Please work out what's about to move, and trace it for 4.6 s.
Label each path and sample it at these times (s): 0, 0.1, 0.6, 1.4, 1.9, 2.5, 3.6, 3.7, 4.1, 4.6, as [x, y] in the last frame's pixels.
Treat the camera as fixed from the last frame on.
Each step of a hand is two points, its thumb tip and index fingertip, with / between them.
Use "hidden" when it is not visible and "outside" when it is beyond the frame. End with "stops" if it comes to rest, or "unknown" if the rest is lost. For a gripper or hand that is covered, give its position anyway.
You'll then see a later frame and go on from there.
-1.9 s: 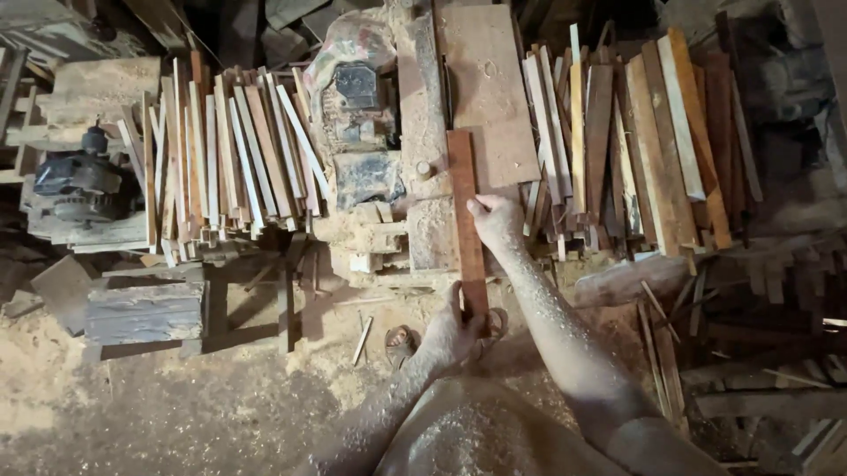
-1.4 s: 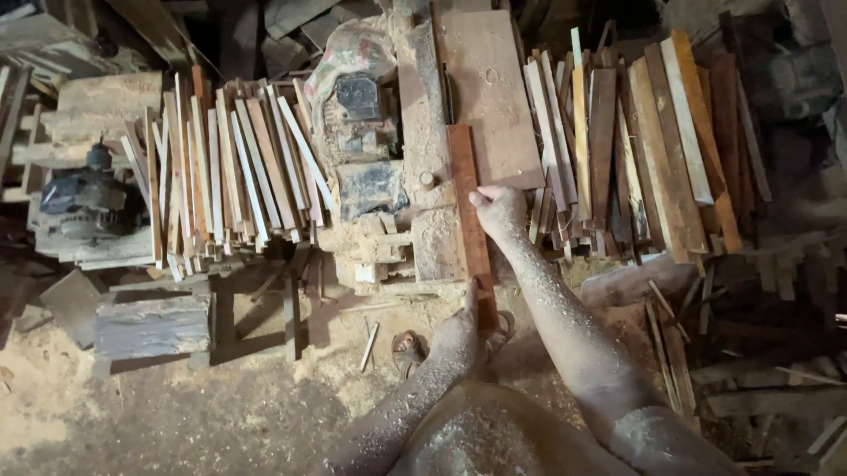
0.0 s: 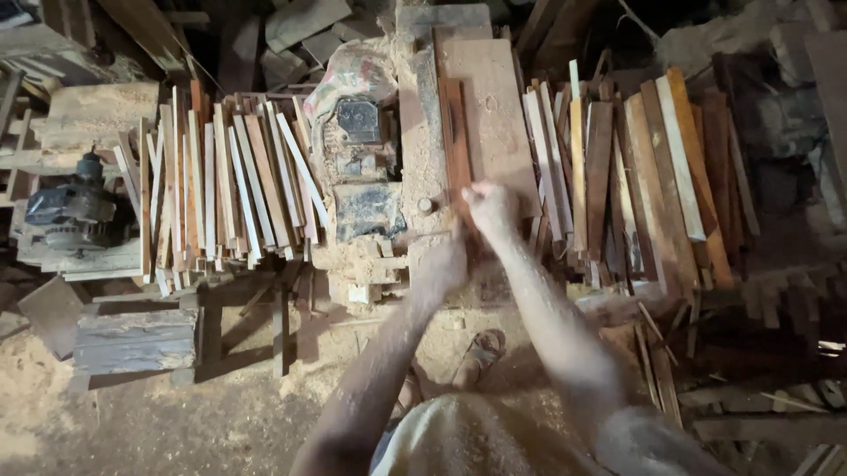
reddish-orange wooden plank: [461, 172] [467, 233] [531, 157] [469, 261] [470, 242] [461, 181] [538, 211] [526, 219] [469, 263] [467, 266]
thin light-orange wood strip: hidden hidden hidden hidden hidden hidden [520, 196] [518, 194] [489, 175] [481, 175]
left hand: [462, 267]/[459, 234] [488, 307]/[464, 302] [475, 278]/[476, 268] [479, 364]/[473, 318] [467, 335]/[471, 289] [467, 278]/[468, 224] [522, 270]/[512, 253] [522, 276]/[517, 275] [483, 336]/[478, 333] [478, 334]/[473, 331]
right hand: [459, 199]/[467, 195] [462, 250]/[473, 248] [512, 201]/[515, 189] [462, 234]/[470, 226] [458, 216]/[469, 208] [461, 205]/[471, 198] [535, 231]/[539, 232] [523, 241]/[523, 242] [464, 251]/[476, 239] [474, 230]/[483, 225]

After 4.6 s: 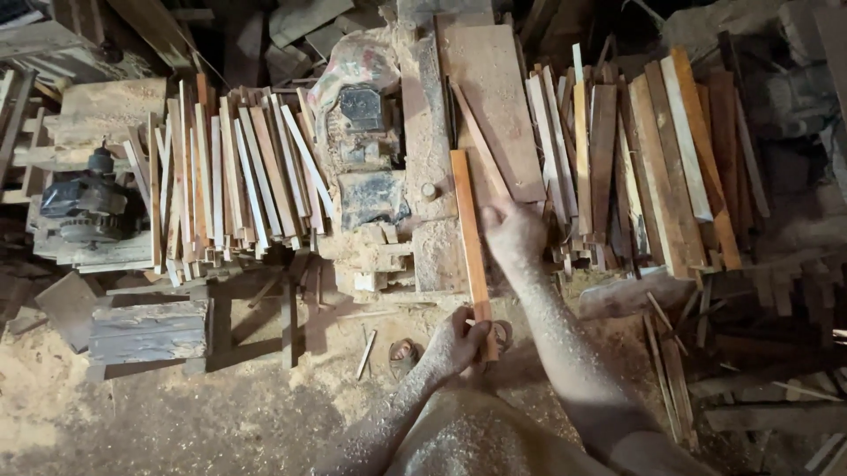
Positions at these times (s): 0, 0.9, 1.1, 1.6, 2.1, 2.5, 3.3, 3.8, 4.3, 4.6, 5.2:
reddish-orange wooden plank: [472, 251] [468, 238] [467, 226] [462, 192] [458, 149] [468, 240] [473, 252] [469, 241] [464, 200] [459, 167] [461, 179]
thin light-orange wood strip: [486, 159] [510, 152] stops
left hand: [484, 319]/[479, 316] [473, 346]/[470, 292] [476, 340]/[474, 276] [479, 303]/[474, 246] [473, 238]/[461, 184] [483, 308]/[476, 311] [489, 323]/[482, 315] [490, 355]/[471, 298] [489, 312]/[468, 255] [484, 270]/[465, 220] [483, 267]/[467, 234]
right hand: [479, 213]/[488, 208] [464, 204]/[467, 197] [461, 196]/[464, 190] [460, 225]/[465, 223] [457, 173]/[463, 171] [476, 272]/[475, 273] [461, 228]/[472, 220] [461, 213]/[470, 206] [453, 193]/[463, 186] [458, 199]/[468, 193] [463, 211]/[469, 214]

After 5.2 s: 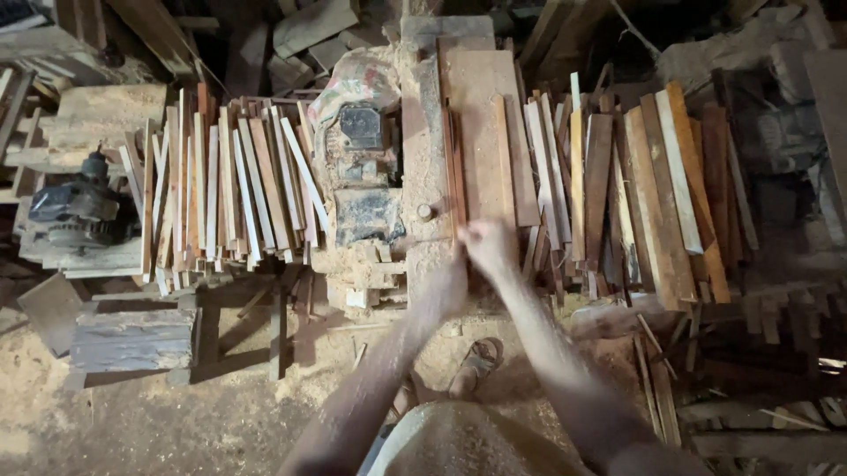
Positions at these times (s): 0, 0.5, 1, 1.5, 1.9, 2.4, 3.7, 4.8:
reddish-orange wooden plank: [457, 201] [486, 269] [487, 224] [292, 196] [281, 174] [280, 167] stops
thin light-orange wood strip: [506, 177] [503, 180] [500, 215] [300, 179] [289, 158] [303, 169] stops
orange wooden plank: [699, 189] [699, 189] [699, 189] [699, 189] [699, 189] [699, 189] [668, 189] [471, 279]
left hand: [475, 290]/[461, 256] [496, 348]/[486, 347] [511, 321]/[511, 313] [312, 276]/[314, 272] [300, 217]/[289, 219] [319, 246]/[324, 224] [673, 243]/[665, 225] [474, 334]/[470, 323]
right hand: [457, 232]/[463, 236] [498, 256]/[507, 252] [484, 317]/[498, 316] [311, 271]/[321, 268] [288, 223]/[299, 221] [328, 234]/[317, 225] [663, 188]/[675, 196] [471, 241]/[477, 233]

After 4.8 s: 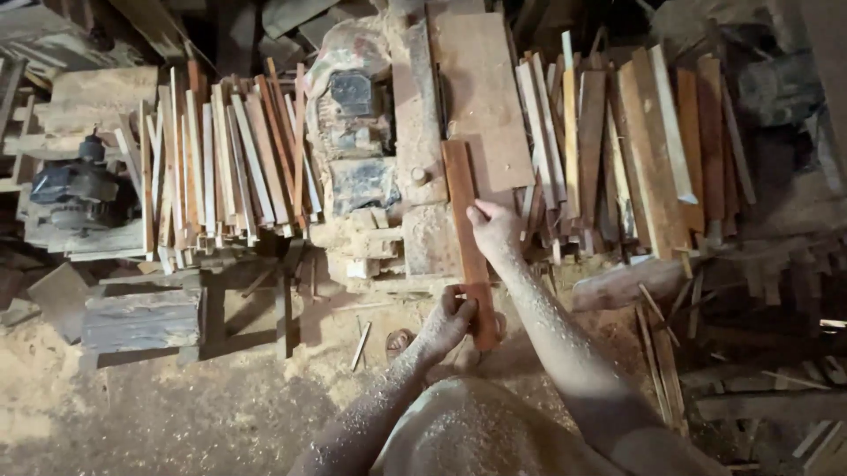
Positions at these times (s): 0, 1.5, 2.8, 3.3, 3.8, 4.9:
orange wooden plank: [470, 245] [456, 169] [502, 205] [467, 250] [463, 238] [455, 163]
left hand: [474, 298]/[470, 288] [458, 282]/[458, 222] [465, 256]/[461, 242] [485, 347]/[467, 311] [474, 356]/[461, 291] [458, 270]/[455, 213]
right hand: [469, 208]/[475, 201] [461, 191]/[469, 186] [477, 216]/[488, 195] [461, 223]/[470, 214] [454, 208]/[464, 201] [452, 191]/[464, 186]

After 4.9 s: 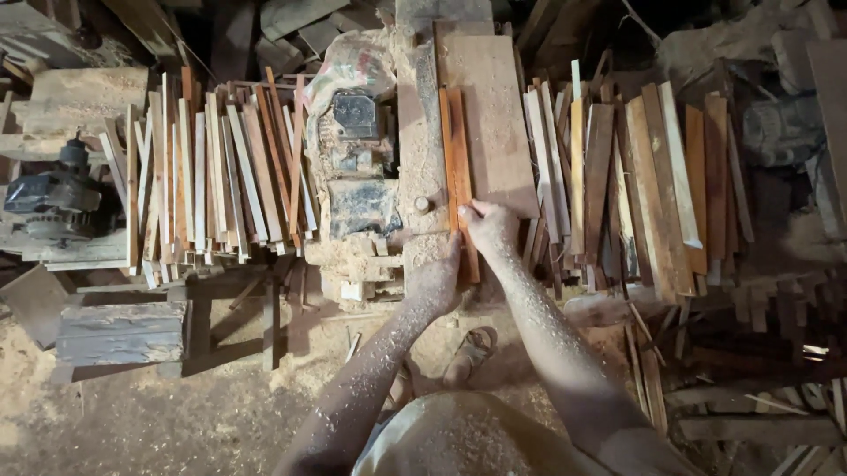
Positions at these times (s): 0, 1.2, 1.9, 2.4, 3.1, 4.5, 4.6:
orange wooden plank: [459, 182] [530, 248] [473, 275] [460, 258] [458, 217] [481, 297] [524, 256]
thin reddish wood strip: hidden [506, 232] [542, 196] stops
left hand: [459, 292]/[458, 234] [523, 312]/[505, 298] [479, 339]/[476, 333] [471, 377]/[457, 314] [470, 329]/[460, 264] [492, 358]/[514, 373] [476, 309]/[477, 297]
right hand: [454, 210]/[466, 204] [534, 256]/[539, 247] [459, 245]/[473, 233] [441, 228]/[459, 220] [439, 190]/[454, 188] [482, 288]/[477, 277] [504, 257]/[500, 253]

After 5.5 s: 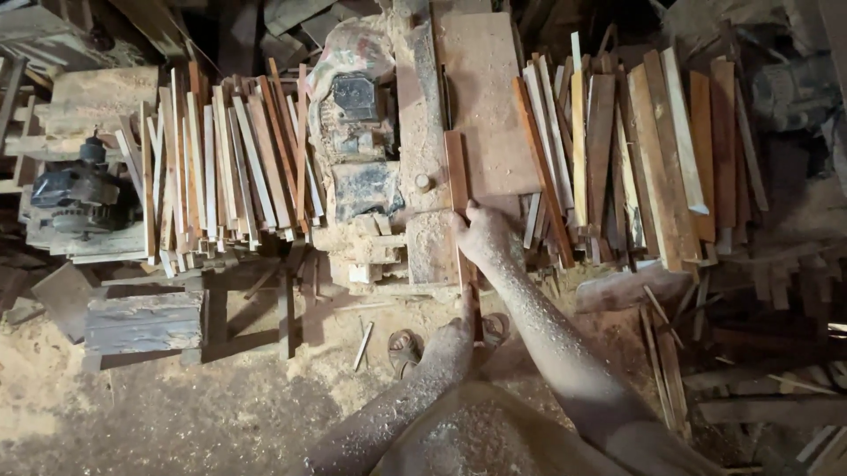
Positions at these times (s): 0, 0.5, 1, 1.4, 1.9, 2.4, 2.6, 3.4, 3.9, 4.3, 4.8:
orange wooden plank: [464, 235] [455, 204] [451, 166] [449, 144] [452, 144] [501, 236] [520, 194] [422, 152] [215, 162] [178, 141] [190, 139]
thin reddish wood strip: [544, 169] [544, 169] [544, 169] [544, 169] [544, 169] [544, 169] [543, 168] [442, 150] [241, 162] [202, 141] [206, 140]
left hand: [484, 335]/[473, 296] [460, 319]/[462, 279] [473, 284]/[459, 230] [466, 252]/[456, 196] [472, 244]/[455, 202] [508, 325]/[497, 320] [519, 274]/[512, 274] [459, 267]/[447, 254] [272, 236]/[270, 230] [228, 201]/[201, 194] [323, 212]/[320, 194]
right hand: [445, 221]/[465, 209] [442, 190]/[461, 182] [453, 202]/[461, 198] [454, 176]/[460, 173] [454, 180]/[461, 183] [508, 243]/[516, 238] [539, 224]/[552, 222] [452, 228]/[450, 226] [285, 206]/[286, 208] [237, 190]/[243, 173] [333, 204]/[330, 185]

